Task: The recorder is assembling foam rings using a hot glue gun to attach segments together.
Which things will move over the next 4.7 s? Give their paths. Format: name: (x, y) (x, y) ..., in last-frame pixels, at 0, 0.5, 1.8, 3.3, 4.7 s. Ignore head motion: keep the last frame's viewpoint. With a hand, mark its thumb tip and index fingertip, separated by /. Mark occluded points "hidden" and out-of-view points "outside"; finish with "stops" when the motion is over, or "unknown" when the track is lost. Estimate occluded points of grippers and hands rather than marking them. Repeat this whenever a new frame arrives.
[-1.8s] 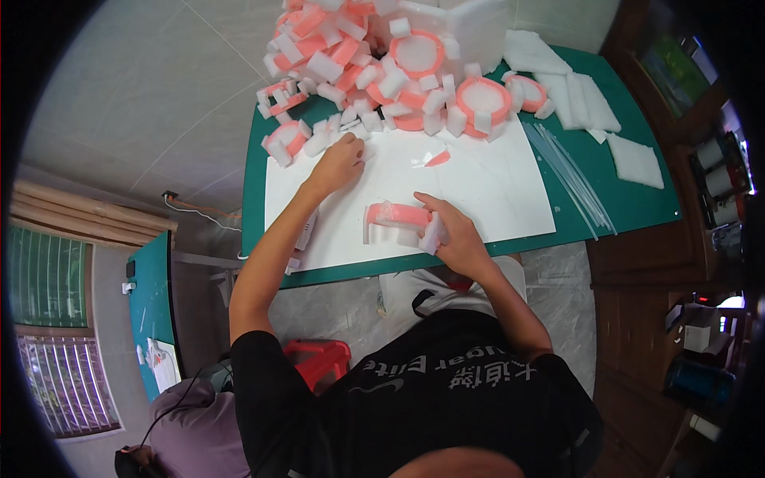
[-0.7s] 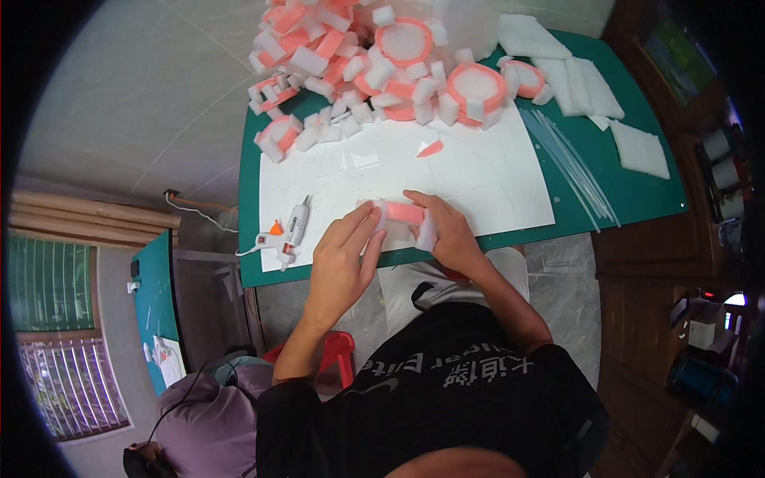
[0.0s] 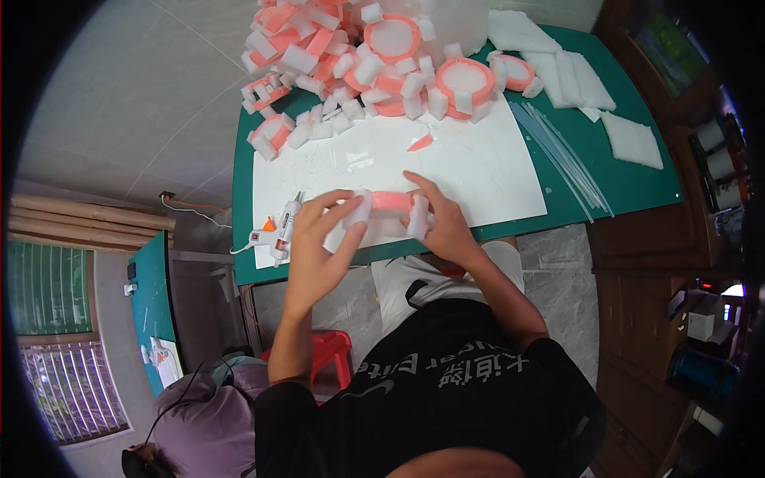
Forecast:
pink foam ring with white blocks: (390, 208) (383, 218) (219, 120) (243, 90) (243, 90)
small white foam block: (357, 209) (340, 195) hidden hidden hidden
left hand: (355, 228)/(354, 201) (346, 225)/(343, 186) (204, 128)/(208, 125) (201, 243)/(200, 240) (340, 235)/(341, 232)
right hand: (406, 221)/(406, 175) (414, 227)/(405, 176) (448, 202)/(445, 184) (451, 203)/(446, 189) (432, 209)/(433, 199)

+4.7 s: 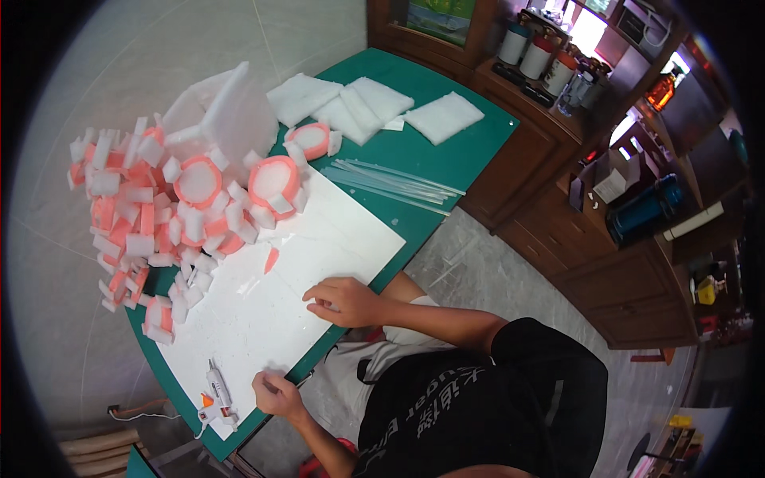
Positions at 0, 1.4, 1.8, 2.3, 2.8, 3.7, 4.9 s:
white hot glue gun: (220, 392) (220, 392) (220, 392) (220, 392) (223, 390) (244, 293) (245, 303)
left hand: (264, 374)/(263, 371) (264, 317)/(251, 301) (261, 270)/(255, 259) (255, 277)/(249, 269) (217, 422)/(206, 398) (229, 327)/(225, 299) (244, 323)/(227, 296)
right hand: (314, 309)/(309, 300) (280, 262)/(261, 257) (268, 270)/(265, 259) (275, 262)/(273, 258) (274, 256)/(268, 253) (275, 251)/(274, 244) (273, 263)/(272, 257)

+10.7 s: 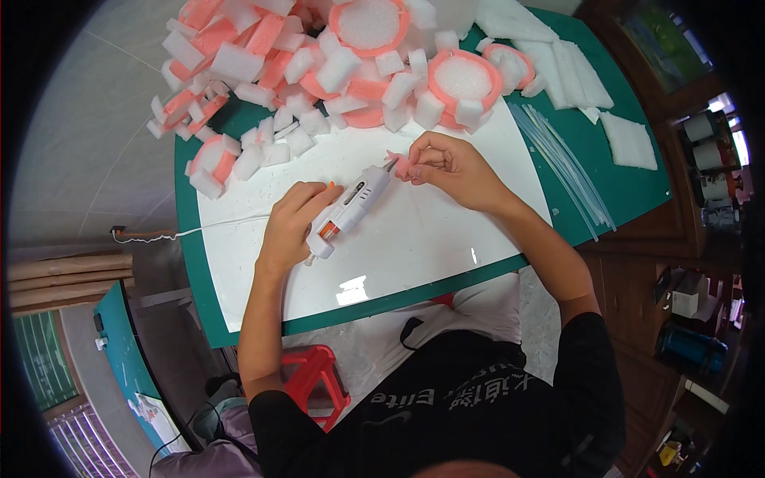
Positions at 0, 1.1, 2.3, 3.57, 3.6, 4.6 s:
white hot glue gun: (351, 206) hidden (336, 200) stops
right hand: (412, 170)/(412, 165) (412, 162)/(413, 149) (416, 160)/(409, 156) stops

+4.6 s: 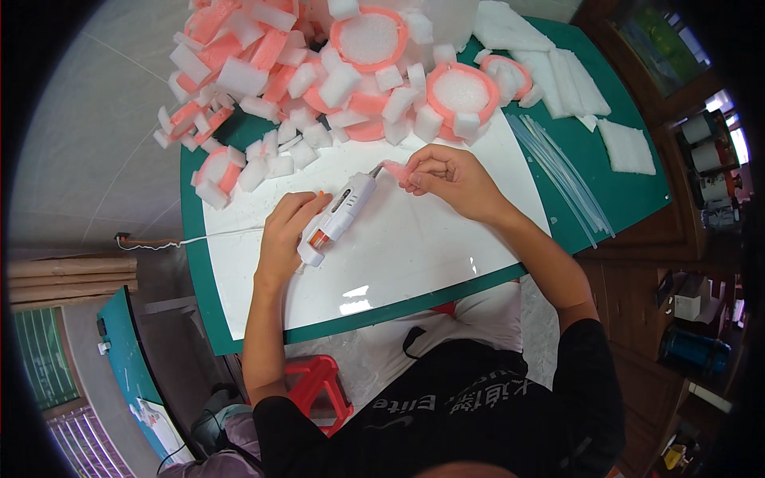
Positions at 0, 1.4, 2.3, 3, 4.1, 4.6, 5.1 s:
white hot glue gun: (339, 213) (353, 218) (353, 219) hidden (339, 212) (336, 210) (349, 218)
small pink foam scrap: (398, 172) (398, 175) hidden (398, 173) (398, 171) (398, 186) (402, 212)
left hand: (330, 233)/(326, 195) (336, 236)/(339, 201) (335, 236)/(340, 202) unknown

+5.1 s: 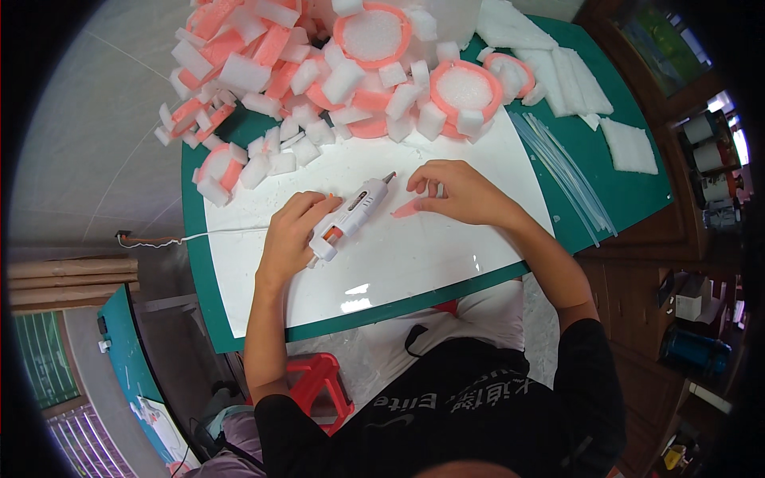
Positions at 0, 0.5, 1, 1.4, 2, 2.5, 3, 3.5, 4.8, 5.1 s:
white hot glue gun: (351, 215) (352, 217) (360, 220) (361, 222) (355, 226) (337, 212) (337, 211) (340, 208) (360, 197) (340, 202)
small pink foam scrap: (405, 209) (407, 187) (406, 188) (406, 189) (403, 190) (400, 178) (401, 174) (401, 166) (438, 151) (406, 160)
left hand: (339, 230)/(337, 201) (341, 231)/(337, 202) (340, 235)/(342, 207) (342, 239)/(344, 208) (336, 238)/(341, 210) (323, 226)/(324, 195) (320, 226)/(324, 194) (322, 225)/(326, 193) (328, 220)/(333, 193) (324, 221)/(325, 191)
right hand: (420, 201)/(416, 187) (420, 191)/(421, 182) (418, 187)/(421, 180) (417, 188)/(421, 181) (411, 188)/(413, 183) (413, 179)/(414, 174) (417, 176)/(414, 165) (414, 168)/(413, 161) (435, 151)/(439, 150) (425, 160)/(423, 150)

